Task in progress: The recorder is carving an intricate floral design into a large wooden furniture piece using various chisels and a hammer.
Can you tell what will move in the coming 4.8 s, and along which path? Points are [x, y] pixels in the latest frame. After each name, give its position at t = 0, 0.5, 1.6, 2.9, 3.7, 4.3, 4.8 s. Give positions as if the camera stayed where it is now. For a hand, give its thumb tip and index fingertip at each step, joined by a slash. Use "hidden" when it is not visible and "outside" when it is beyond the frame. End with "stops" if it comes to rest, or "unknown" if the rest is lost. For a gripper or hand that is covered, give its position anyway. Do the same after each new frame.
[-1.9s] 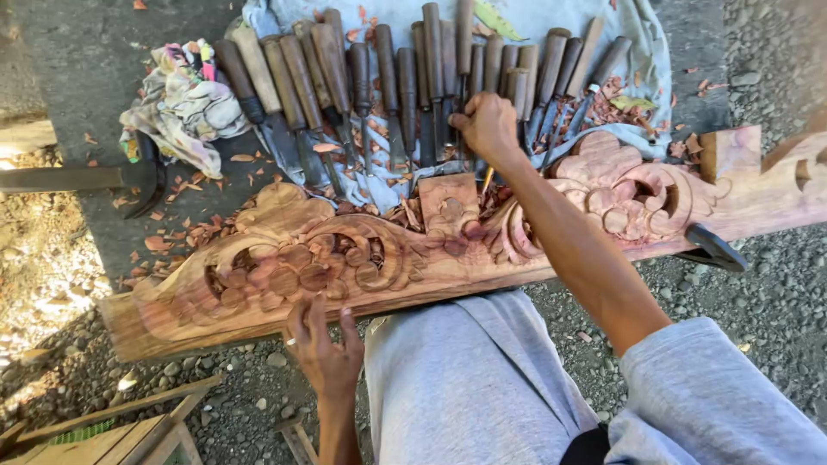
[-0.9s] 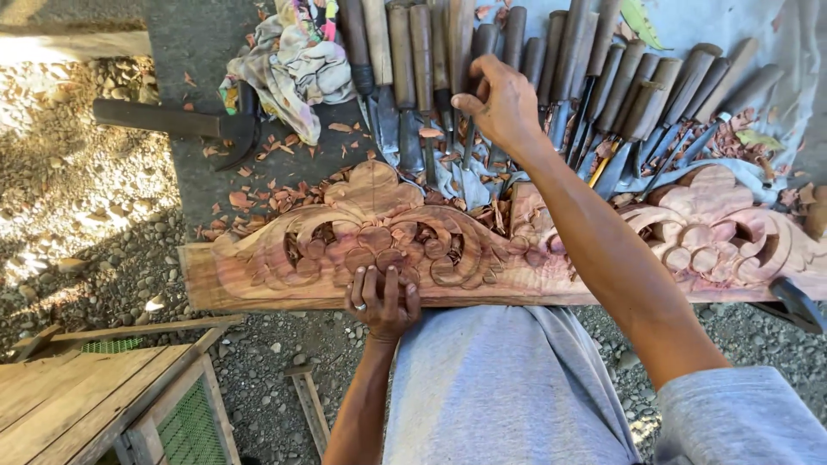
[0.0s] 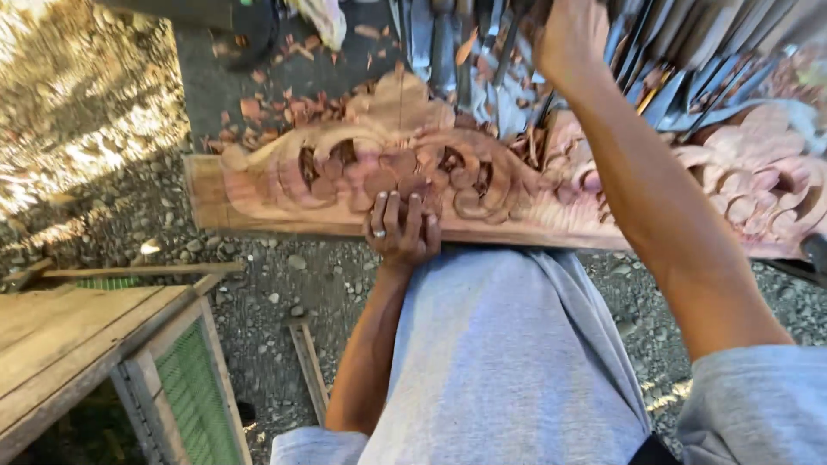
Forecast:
wide flat chisel with dark wooden handle: [536, 26] [600, 98] [532, 327] [510, 310] stops
left hand: [430, 216]/[415, 195] [441, 246]/[435, 233] [571, 390]/[551, 347] [531, 369]/[529, 338] [523, 363]/[520, 334] [532, 365]/[530, 336] [521, 358]/[520, 331]
right hand: [546, 27]/outside [607, 46]/[606, 66] [506, 314]/[516, 311] [495, 303]/[503, 300] [487, 299]/[496, 297] stops

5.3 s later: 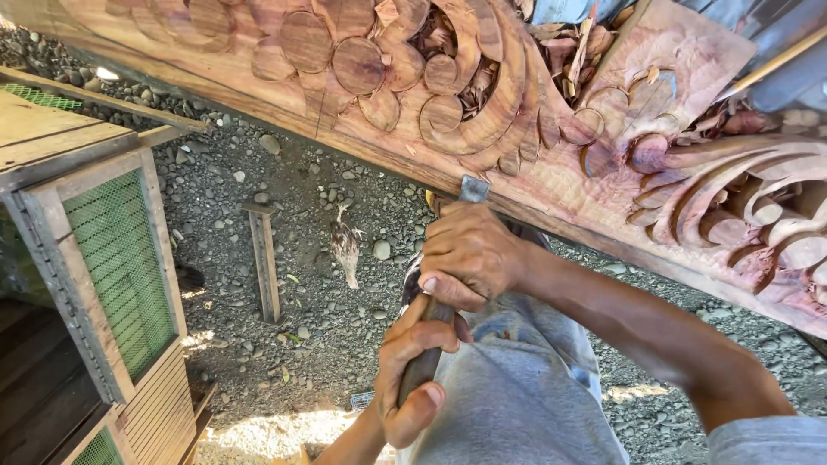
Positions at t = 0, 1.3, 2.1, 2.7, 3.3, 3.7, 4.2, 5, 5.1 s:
wide flat chisel with dark wooden handle: [441, 297] [463, 330] [445, 306] [457, 312] [458, 302] [461, 320] [463, 307] [503, 371] [467, 338]
left hand: [440, 382]/[455, 343] [462, 429]/[473, 379] [438, 387]/[458, 350] [451, 406]/[472, 359] [450, 398]/[467, 356] [461, 415]/[478, 369] [459, 391]/[476, 350] outside/[535, 428] [478, 450]/[494, 389]
right hand: [426, 276]/[447, 272] [452, 308]/[479, 301] [432, 289]/[456, 277] [448, 283]/[463, 279] [446, 279]/[470, 273] [452, 289]/[467, 287] [450, 291]/[476, 284] [504, 343]/[518, 336] [462, 310]/[482, 307]

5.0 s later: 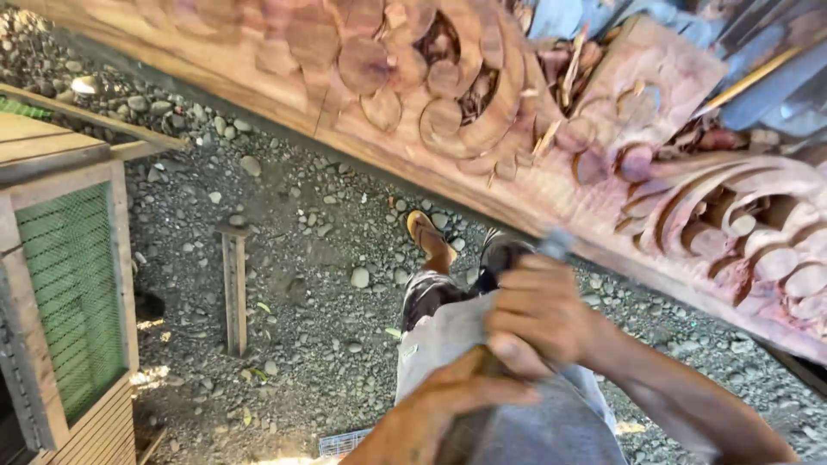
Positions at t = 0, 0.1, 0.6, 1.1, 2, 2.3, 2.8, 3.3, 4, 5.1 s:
wide flat chisel with dark wooden handle: [495, 362] [459, 332] [458, 320] [455, 291] [456, 284] [460, 306] [470, 301] [469, 285] [452, 316] [466, 313]
left hand: outside/[529, 416] [474, 439]/[486, 381] [466, 408]/[479, 361] [451, 384]/[472, 337] [449, 372]/[469, 328] [456, 396]/[477, 346] [469, 379]/[485, 340] [457, 381]/[428, 376] [441, 365]/[442, 317] [461, 344]/[459, 314]
right hand: [495, 335]/[508, 330] [452, 305]/[471, 303] [446, 289]/[471, 290] [444, 276]/[465, 270] [445, 269]/[468, 262] [451, 279]/[474, 275] [457, 286]/[482, 276] [458, 266]/[480, 261] [435, 309]/[462, 297] [447, 282]/[470, 279]

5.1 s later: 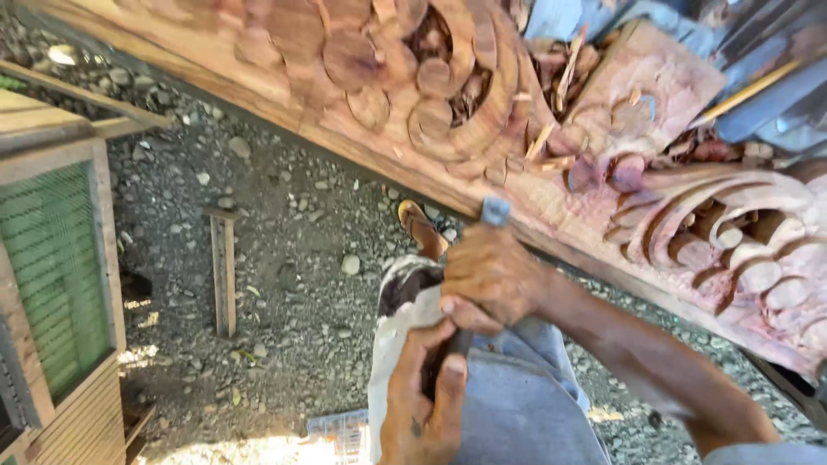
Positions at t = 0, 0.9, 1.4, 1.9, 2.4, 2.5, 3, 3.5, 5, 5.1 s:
wide flat chisel with dark wooden handle: [463, 323] [492, 364] [433, 325] [435, 295] [404, 281] [399, 265] [446, 339] [473, 325] [588, 351] [586, 353]
left hand: [456, 355]/[456, 322] [484, 412]/[487, 365] [426, 355]/[427, 325] [424, 339]/[425, 309] [377, 304]/[388, 279] [372, 280]/[387, 255] [432, 383]/[439, 343] [470, 365]/[474, 334] [421, 123]/[438, 75] [451, 174]/[471, 126]
right hand: [445, 290]/[468, 287] [477, 356]/[498, 340] [414, 301]/[441, 294] [418, 285]/[445, 283] [395, 257]/[416, 261] [393, 241]/[408, 245] [440, 321]/[456, 315] [453, 307]/[482, 300] [626, 315]/[602, 327] [622, 320]/[601, 331]

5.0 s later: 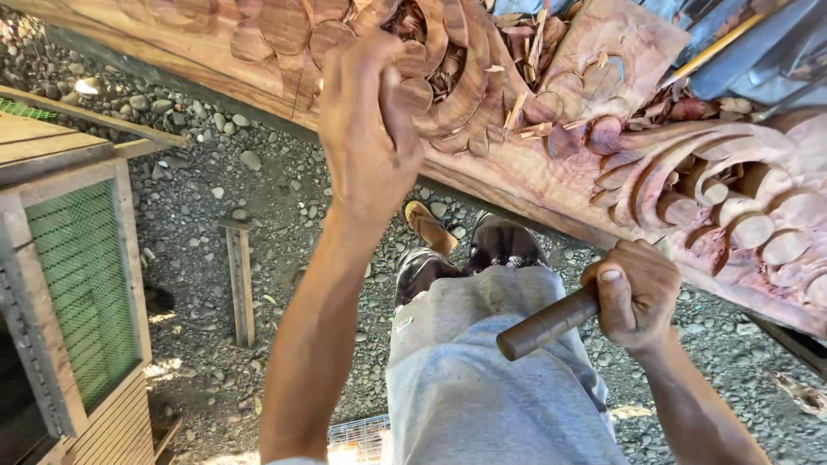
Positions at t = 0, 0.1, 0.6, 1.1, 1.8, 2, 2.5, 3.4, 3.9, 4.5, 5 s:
wide flat chisel with dark wooden handle: [579, 306] [577, 308] [531, 315] [429, 310] [419, 299] [419, 287] [420, 274] [406, 273] [411, 278] [429, 269] [432, 282]
left hand: [414, 98]/[426, 52] [443, 147]/[457, 99] [507, 224]/[491, 178] [418, 423]/[443, 316] [423, 370]/[440, 319] [423, 359]/[437, 307] [427, 347]/[440, 293] [407, 336]/[425, 296] [403, 335]/[434, 305] [456, 352]/[449, 293] [449, 343]/[453, 301]
right hand: [609, 265]/[591, 286] [606, 270]/[590, 290] [540, 277]/[555, 290] [417, 284]/[441, 278] [404, 273]/[429, 271] [406, 266]/[427, 261] [405, 256]/[433, 251] [396, 261]/[426, 254] [401, 258]/[423, 257] [414, 258]/[440, 247] [420, 267]/[438, 259]

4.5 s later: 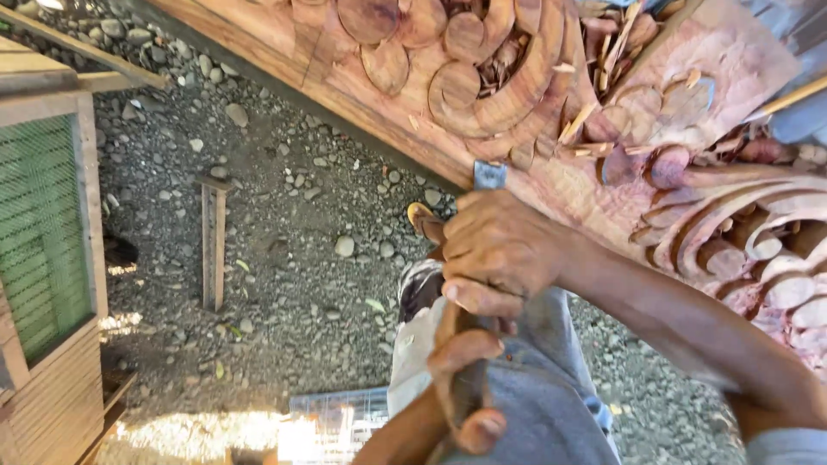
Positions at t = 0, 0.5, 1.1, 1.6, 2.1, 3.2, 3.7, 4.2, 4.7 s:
wide flat chisel with dark wooden handle: [474, 316] [479, 336] [488, 323] [540, 323] [672, 371] outside outside hidden outside
left hand: [503, 426]/[499, 352] [506, 433]/[504, 366] [516, 412]/[509, 346] [618, 399]/[576, 333] [645, 455]/[672, 423] outside outside outside [456, 164]/[445, 139]
right hand: [457, 299]/[486, 286] [462, 310]/[482, 298] [467, 301]/[489, 287] [510, 304]/[534, 276] [659, 286]/[672, 292] outside outside outside outside

